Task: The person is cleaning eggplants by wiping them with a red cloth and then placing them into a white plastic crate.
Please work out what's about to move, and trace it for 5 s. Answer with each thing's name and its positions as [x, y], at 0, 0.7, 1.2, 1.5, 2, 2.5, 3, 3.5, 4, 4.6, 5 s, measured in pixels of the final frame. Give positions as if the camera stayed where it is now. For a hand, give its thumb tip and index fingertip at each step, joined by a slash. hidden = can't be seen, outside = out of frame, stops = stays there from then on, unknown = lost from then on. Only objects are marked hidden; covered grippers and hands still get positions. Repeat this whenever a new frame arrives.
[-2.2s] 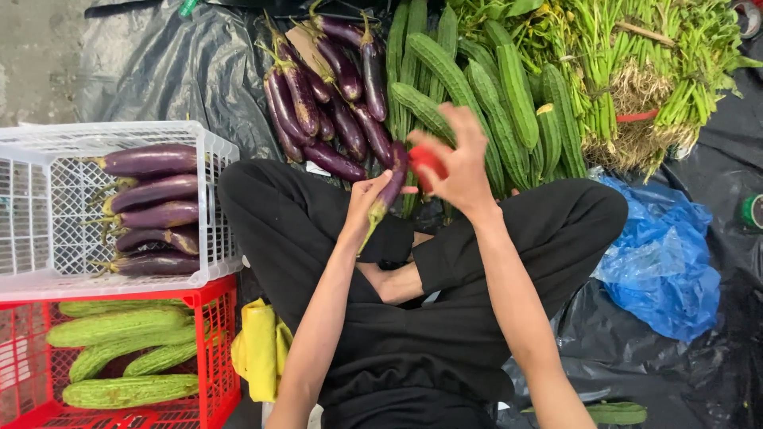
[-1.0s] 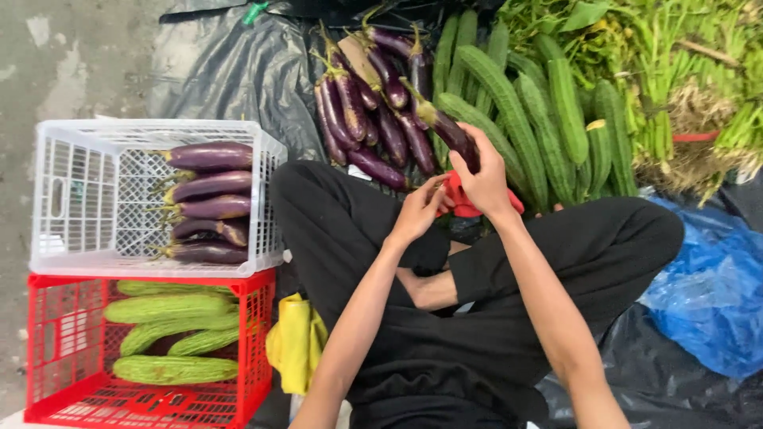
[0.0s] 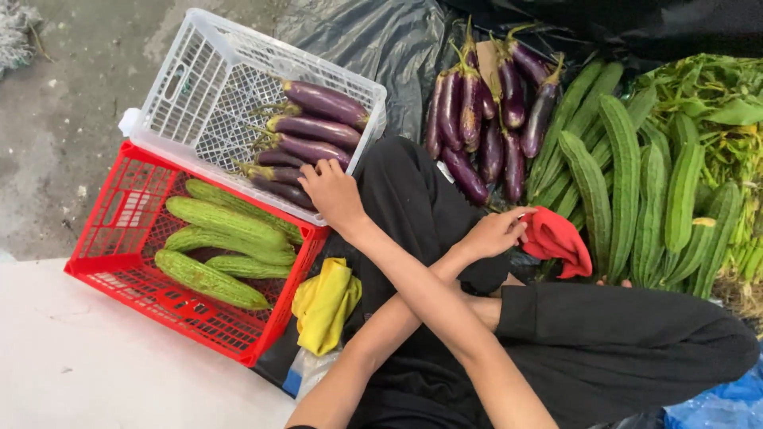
red cloth: [556, 240] [557, 240] [557, 245] [542, 240] [538, 228] [559, 221] [572, 215] [609, 219] [564, 218] [563, 227] [573, 230]
purple eggplant with long stem: [465, 176] [465, 176] [465, 176] [465, 176] [465, 176] [465, 176] [470, 181] [538, 241] [532, 239] [541, 224] [552, 238]
left hand: [521, 225]/[534, 211] [521, 228]/[534, 211] [524, 232]/[535, 217] [521, 238]/[533, 221] [496, 241]/[517, 202] [492, 223]/[506, 209] [495, 232]/[509, 226] [527, 193]/[536, 200] [535, 221]/[547, 184] [539, 234]/[548, 214] [546, 220]/[539, 190]
right hand: [302, 180]/[306, 170] [302, 190]/[304, 164] [469, 199]/[472, 185] [539, 262]/[555, 224] [537, 246]/[548, 215] [553, 238]/[573, 205] [562, 232]/[596, 207] [599, 223]/[654, 210] [539, 232]/[573, 195] [522, 257]/[570, 194] [545, 229]/[564, 209]

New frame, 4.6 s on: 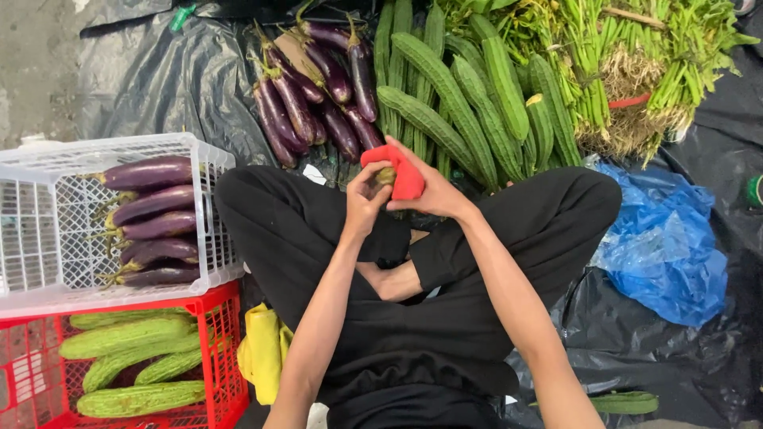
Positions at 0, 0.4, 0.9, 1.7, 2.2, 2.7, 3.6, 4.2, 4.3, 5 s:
red cloth: [399, 170] [422, 166] [453, 150] [447, 172] [433, 178] [454, 183] [422, 191] [432, 196] [431, 195] [439, 183]
purple eggplant with long stem: [386, 178] [410, 182] [427, 162] [424, 161] [415, 171] [437, 187] [409, 212] [433, 182] [430, 183] [420, 183]
left hand: [396, 186]/[392, 165] [393, 171]/[380, 148] [420, 195]/[408, 166] [412, 197]/[410, 170] [423, 207]/[402, 190] [434, 217]/[414, 194] [421, 207]/[407, 170] [432, 209]/[420, 177] [428, 217]/[421, 183] [413, 209]/[407, 180]
right hand: [385, 214]/[386, 141] [396, 179]/[408, 152] [424, 145]/[434, 139] [460, 147]/[445, 135] [440, 164]/[423, 144] [446, 171]/[443, 154] [382, 214]/[388, 203] [408, 192]/[416, 185] [405, 193]/[412, 187] [418, 175]/[423, 163]

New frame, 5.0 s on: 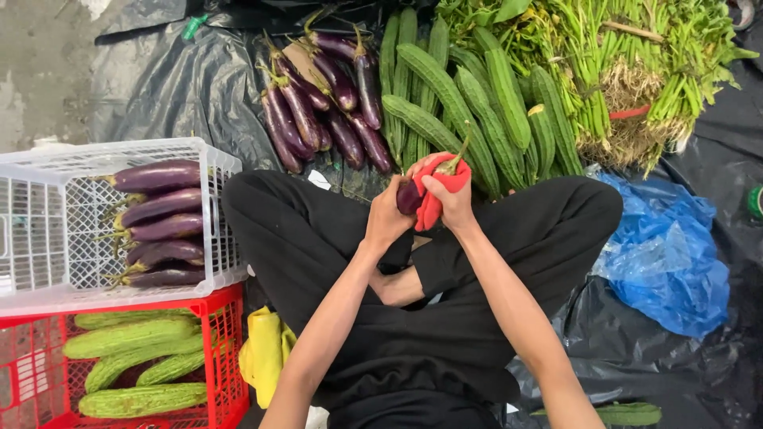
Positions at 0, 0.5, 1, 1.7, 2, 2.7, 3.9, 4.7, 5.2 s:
red cloth: [441, 188] [438, 194] [444, 189] [434, 199] [445, 187] [443, 196] [431, 193] [433, 203] [433, 203]
purple eggplant with long stem: [422, 188] [419, 200] [421, 187] [418, 192] [423, 185] [424, 182] [420, 171] [425, 173] [427, 177]
left hand: [416, 214]/[410, 185] [423, 236]/[415, 225] [428, 207]/[410, 184] [427, 214]/[410, 182] [423, 207]/[411, 178] [424, 196]/[409, 169] [412, 198]/[408, 167] [413, 197]/[406, 180] [416, 198]/[406, 177]
right hand: [420, 180]/[425, 169] [416, 188]/[423, 184] [435, 158]/[441, 160] [414, 176]/[426, 171] [446, 152]/[457, 147] [448, 154]/[451, 151] [471, 148]/[429, 145] [421, 167]/[419, 146] [430, 173]/[429, 157]

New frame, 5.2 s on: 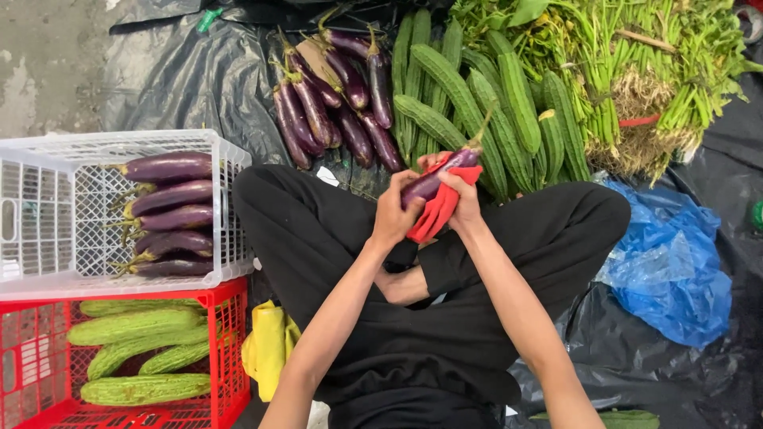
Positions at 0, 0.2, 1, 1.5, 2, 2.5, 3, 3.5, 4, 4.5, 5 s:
purple eggplant with long stem: [436, 178] [435, 170] [435, 175] [437, 179] [434, 177] [442, 179] [443, 178] [444, 174] [441, 165] [450, 163] [441, 169]
left hand: [425, 198]/[416, 177] [431, 196]/[414, 168] [402, 179]/[412, 188] [421, 184]/[426, 194] [420, 181]/[420, 171] [417, 176]/[423, 219] [439, 198]/[425, 178] [419, 179]/[419, 185] [417, 184]/[423, 190] [431, 192]/[423, 176] [408, 175]/[414, 207]
right hand: [440, 174]/[439, 158] [443, 161]/[436, 147] [422, 175]/[427, 157] [436, 167]/[439, 158] [439, 164]/[446, 155] [453, 160]/[452, 152] [460, 158]/[464, 150] [450, 159]/[457, 150] [435, 162]/[439, 150] [440, 160]/[453, 146] [437, 163]/[445, 149]

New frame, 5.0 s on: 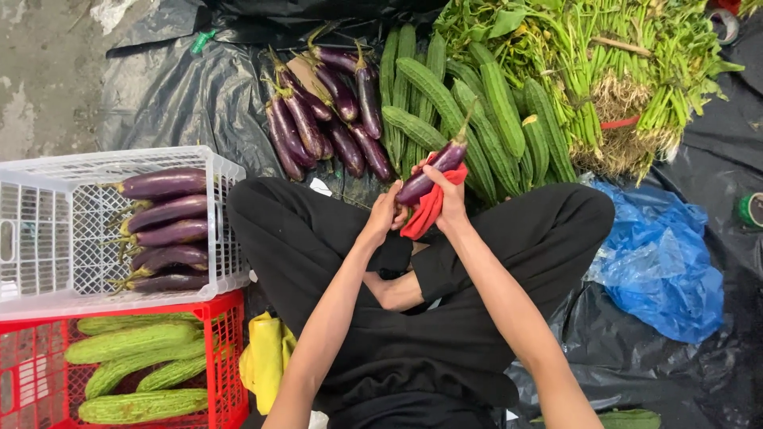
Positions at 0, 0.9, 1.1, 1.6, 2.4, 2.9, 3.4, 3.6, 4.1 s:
red cloth: [429, 206] [423, 208] [427, 206] [418, 210] [453, 183] [417, 167] [435, 164] [427, 164] [389, 189]
purple eggplant with long stem: [430, 174] [437, 165] [442, 164] [428, 158] [400, 192] [395, 173] [415, 200] [402, 201] [413, 163]
left hand: [399, 181]/[405, 212] [403, 179]/[408, 213] [421, 195]/[413, 185] [395, 186]/[399, 216] [409, 210]/[409, 181] [395, 201]/[396, 173] [394, 200]/[411, 185] [383, 198]/[407, 192] [378, 191]/[386, 197]
right hand: [426, 168]/[433, 155] [417, 170]/[425, 159] [422, 168]/[432, 157] [404, 178]/[412, 160] [416, 195]/[402, 166] [399, 183]/[432, 138] [444, 162]/[454, 135] [425, 168]/[430, 139] [384, 194]/[394, 158]

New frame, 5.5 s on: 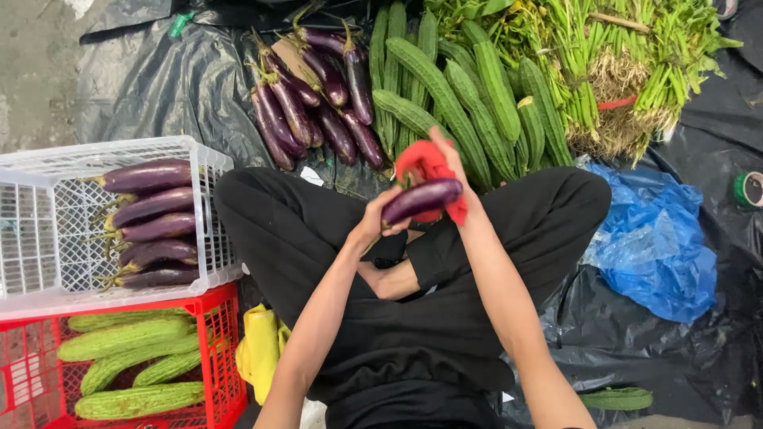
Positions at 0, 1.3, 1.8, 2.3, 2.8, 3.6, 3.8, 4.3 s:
red cloth: [427, 169] [432, 160] [408, 144] [396, 153] [432, 178] [468, 189] [421, 203] [414, 206]
purple eggplant with long stem: [421, 200] [403, 176] [389, 175] [390, 172] [416, 195] [420, 192] [398, 163] [403, 171]
left hand: [392, 182]/[411, 211] [377, 165]/[405, 194] [372, 164]/[401, 188] [376, 190]/[396, 173] [408, 204]/[407, 185] [379, 180]/[407, 195] [360, 165]/[385, 193] [351, 155]/[388, 183]
right hand: [435, 118]/[403, 161] [397, 187]/[399, 156] [394, 157]/[390, 136] [388, 178]/[395, 143] [433, 139]/[422, 162] [434, 142]/[431, 155] [402, 179]/[411, 148] [412, 177]/[404, 152]

